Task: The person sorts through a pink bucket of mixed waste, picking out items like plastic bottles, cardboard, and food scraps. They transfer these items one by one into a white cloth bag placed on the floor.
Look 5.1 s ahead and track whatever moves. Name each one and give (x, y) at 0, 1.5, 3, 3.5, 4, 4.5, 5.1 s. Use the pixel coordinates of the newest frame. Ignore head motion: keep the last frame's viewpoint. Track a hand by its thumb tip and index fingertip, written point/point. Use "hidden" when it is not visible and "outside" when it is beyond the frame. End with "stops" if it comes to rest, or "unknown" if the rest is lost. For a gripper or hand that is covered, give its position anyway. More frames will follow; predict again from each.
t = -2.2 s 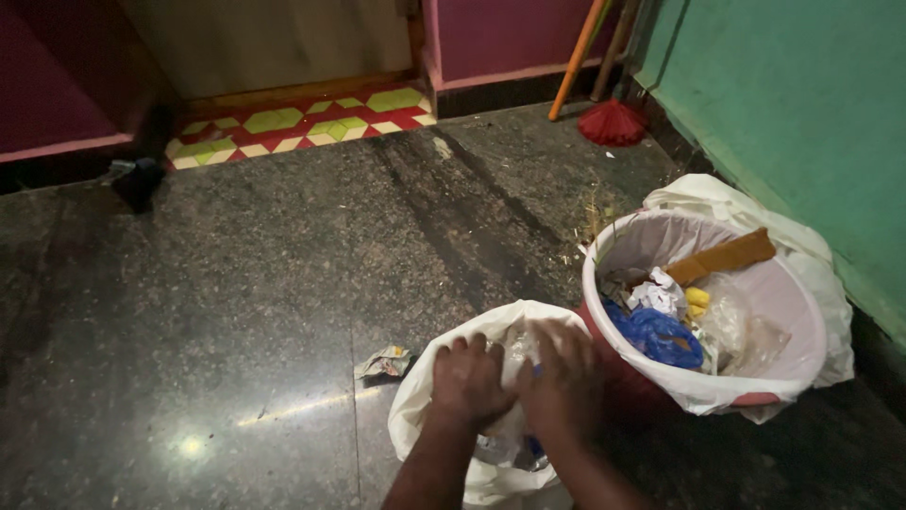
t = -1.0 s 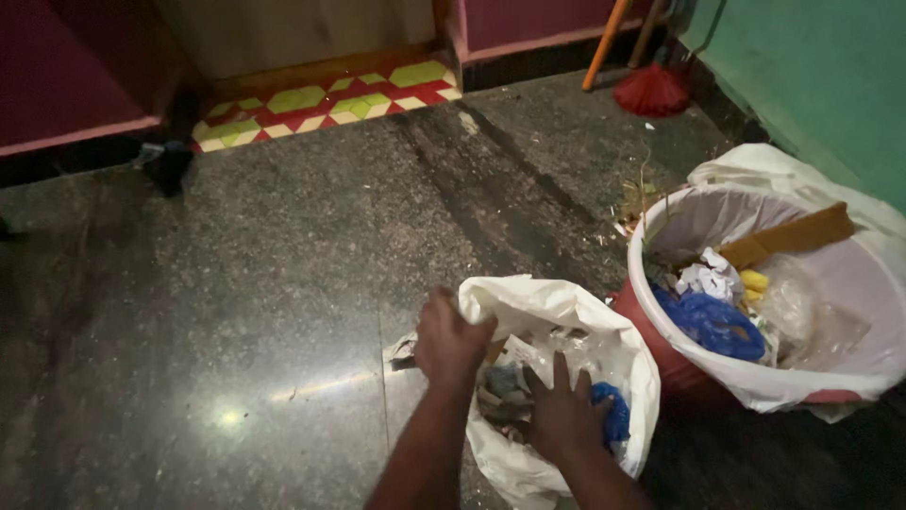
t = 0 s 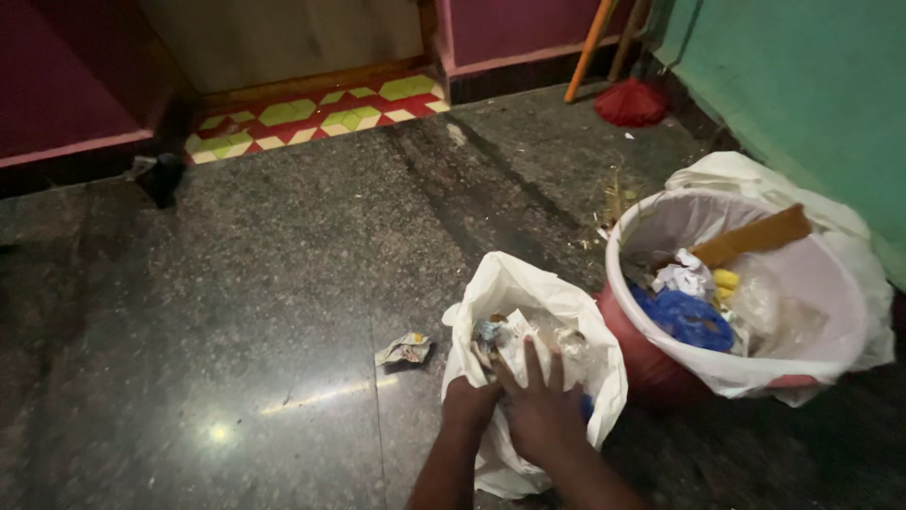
white cloth bag: (535, 368) (507, 354) stops
wad of blue plastic and white paper: (684, 303) (684, 303) (744, 287) (735, 268) (758, 270) (734, 282) (717, 288)
left hand: (502, 381)/(492, 380) (703, 271)/(700, 260) (757, 339)/(716, 258) (719, 297)/(693, 251) (744, 316)/(712, 228) (737, 306)/(716, 272) (703, 293)/(697, 270)
right hand: (508, 409)/(497, 362) (724, 289)/(720, 257) (786, 272)/(768, 274) (779, 280)/(799, 245) (782, 285)/(802, 260) (789, 283)/(781, 265) (732, 312)/(740, 288)

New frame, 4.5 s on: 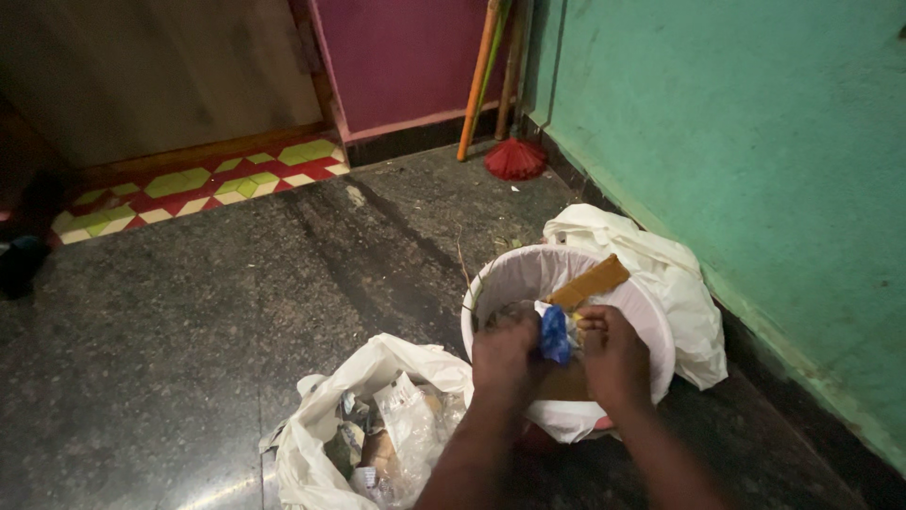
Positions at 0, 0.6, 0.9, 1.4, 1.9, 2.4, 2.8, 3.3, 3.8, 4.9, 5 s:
wad of blue plastic and white paper: (556, 331) (549, 337) (553, 321) (552, 334) (545, 323) (542, 319) (558, 331) (575, 330) (563, 327) stops
left hand: (557, 355)/(536, 326) (531, 346)/(524, 325) (537, 361)/(519, 302) (569, 384)/(528, 289) (565, 353)/(531, 317) (553, 343)/(529, 323) (576, 387)/(547, 312) (577, 378)/(531, 294) (571, 373)/(542, 316) (575, 347)/(538, 305) (582, 353)/(536, 311)
right hand: (592, 330)/(585, 313) (559, 360)/(567, 335) (561, 336)/(568, 335) (560, 342)/(560, 341) (573, 330)/(589, 299) (566, 317)/(555, 302) (541, 342)/(559, 294) (579, 335)/(590, 285) (562, 343)/(561, 298) (563, 350)/(572, 308) (565, 347)/(566, 304)

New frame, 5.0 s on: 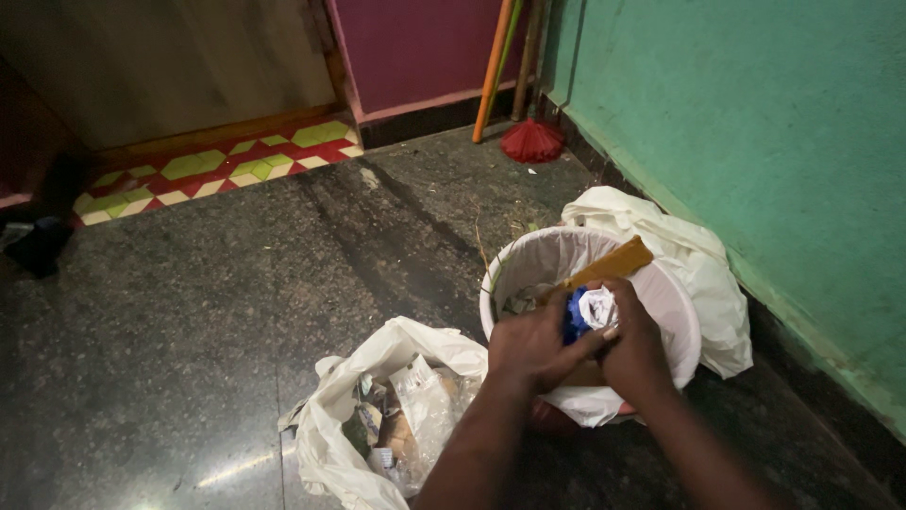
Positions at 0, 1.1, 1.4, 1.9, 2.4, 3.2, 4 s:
wad of blue plastic and white paper: (590, 312) (587, 311) (588, 307) (585, 308) (585, 308) (584, 298) (388, 341)
left hand: (611, 336)/(561, 293) (598, 342)/(565, 288) (600, 338)/(570, 284) (598, 342)/(567, 285) (598, 341)/(566, 288) (585, 318)/(565, 295) (399, 347)/(383, 313)
right hand: (591, 330)/(595, 285) (574, 340)/(598, 269) (569, 341)/(598, 263) (569, 344)/(598, 264) (571, 346)/(596, 262) (569, 344)/(609, 260) (404, 384)/(402, 316)

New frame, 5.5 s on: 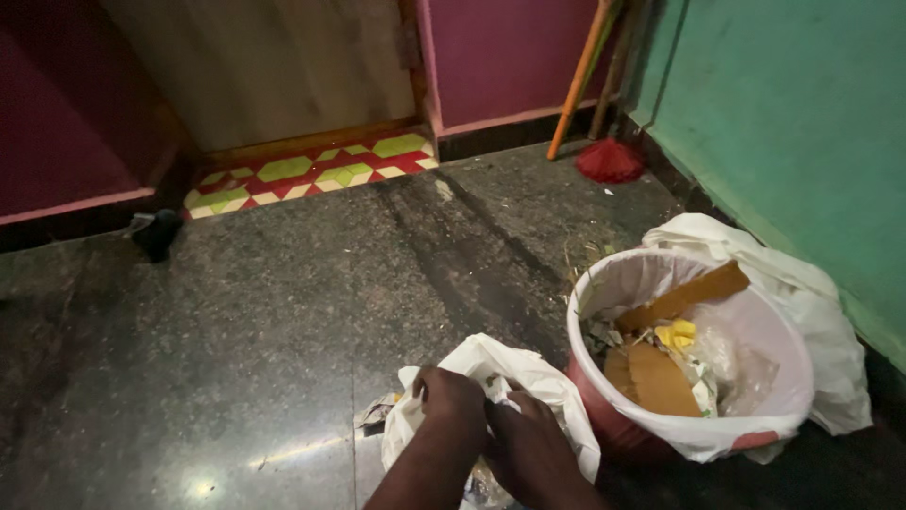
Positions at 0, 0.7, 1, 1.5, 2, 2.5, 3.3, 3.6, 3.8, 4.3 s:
wad of blue plastic and white paper: (495, 401) (473, 421) stops
broad brown cardboard piece: (651, 380) (651, 380) (651, 380) (651, 380) (666, 350) (672, 343) (673, 354) (678, 334) (678, 307) (678, 329)
left hand: (473, 437)/(455, 416) (535, 328)/(526, 322) (637, 314)/(629, 294) (652, 368)/(649, 358) (650, 361)/(640, 368) (654, 353)/(648, 355) (686, 388)/(669, 362) (685, 377)/(680, 310) (683, 392)/(670, 297) (699, 383)/(657, 296)
right hand: (482, 439)/(482, 412) (538, 355)/(542, 330) (648, 330)/(649, 289) (650, 388)/(656, 332) (647, 383)/(649, 371) (655, 374)/(658, 369) (685, 381)/(691, 374) (694, 348)/(704, 355) (699, 346)/(710, 328) (692, 351)/(691, 329)

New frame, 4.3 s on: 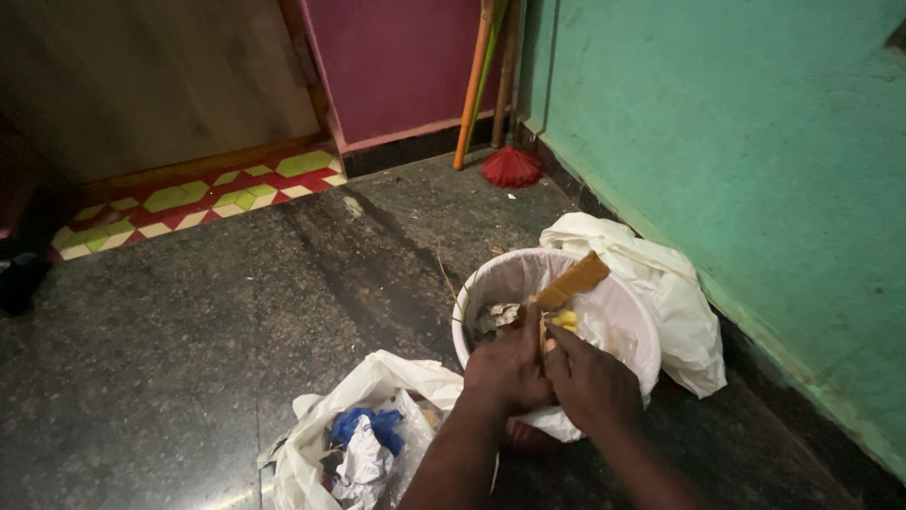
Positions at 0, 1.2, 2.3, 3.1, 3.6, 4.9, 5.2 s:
broad brown cardboard piece: (542, 331) (551, 335) (538, 346) (527, 307) (494, 297) (402, 456) (415, 461)
left hand: (562, 379)/(524, 302) (562, 379)/(544, 297) (556, 384)/(525, 298) (494, 277)/(518, 264) (438, 265)/(477, 247) (387, 448)/(364, 429) (388, 477)/(373, 449)
right hand: (553, 350)/(555, 329) (547, 371)/(575, 297) (533, 402)/(547, 297) (527, 350)/(538, 290) (490, 353)/(518, 282) (405, 503)/(420, 437) (420, 509)/(434, 450)

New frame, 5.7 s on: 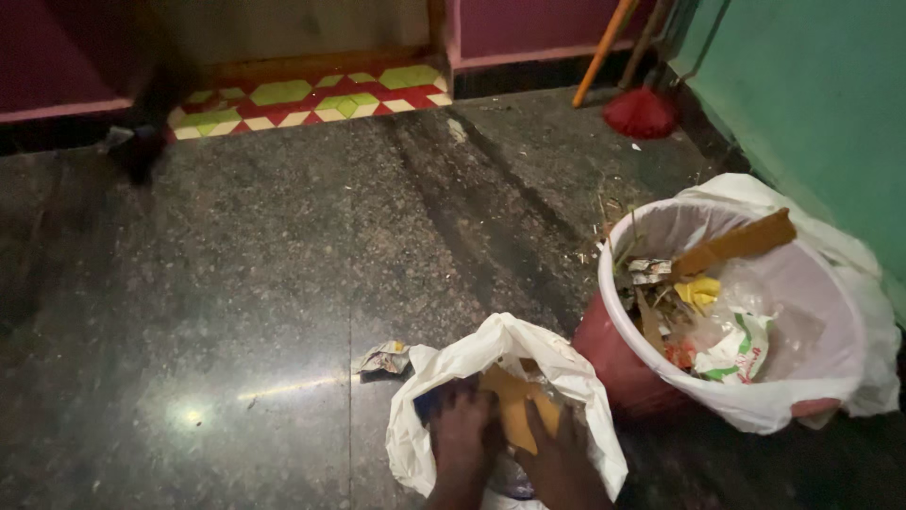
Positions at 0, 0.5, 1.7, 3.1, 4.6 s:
narrow brown cardboard piece: (650, 323) (650, 323) (650, 323) hidden (686, 258)
left hand: (496, 427)/(492, 399) (504, 409)/(491, 398) (760, 278)/(740, 251) (711, 322)/(706, 290) (757, 298)/(695, 292)
right hand: (513, 457)/(531, 403) (535, 437)/(532, 403) (747, 298)/(749, 256) (732, 337)/(721, 303) (742, 314)/(758, 298)

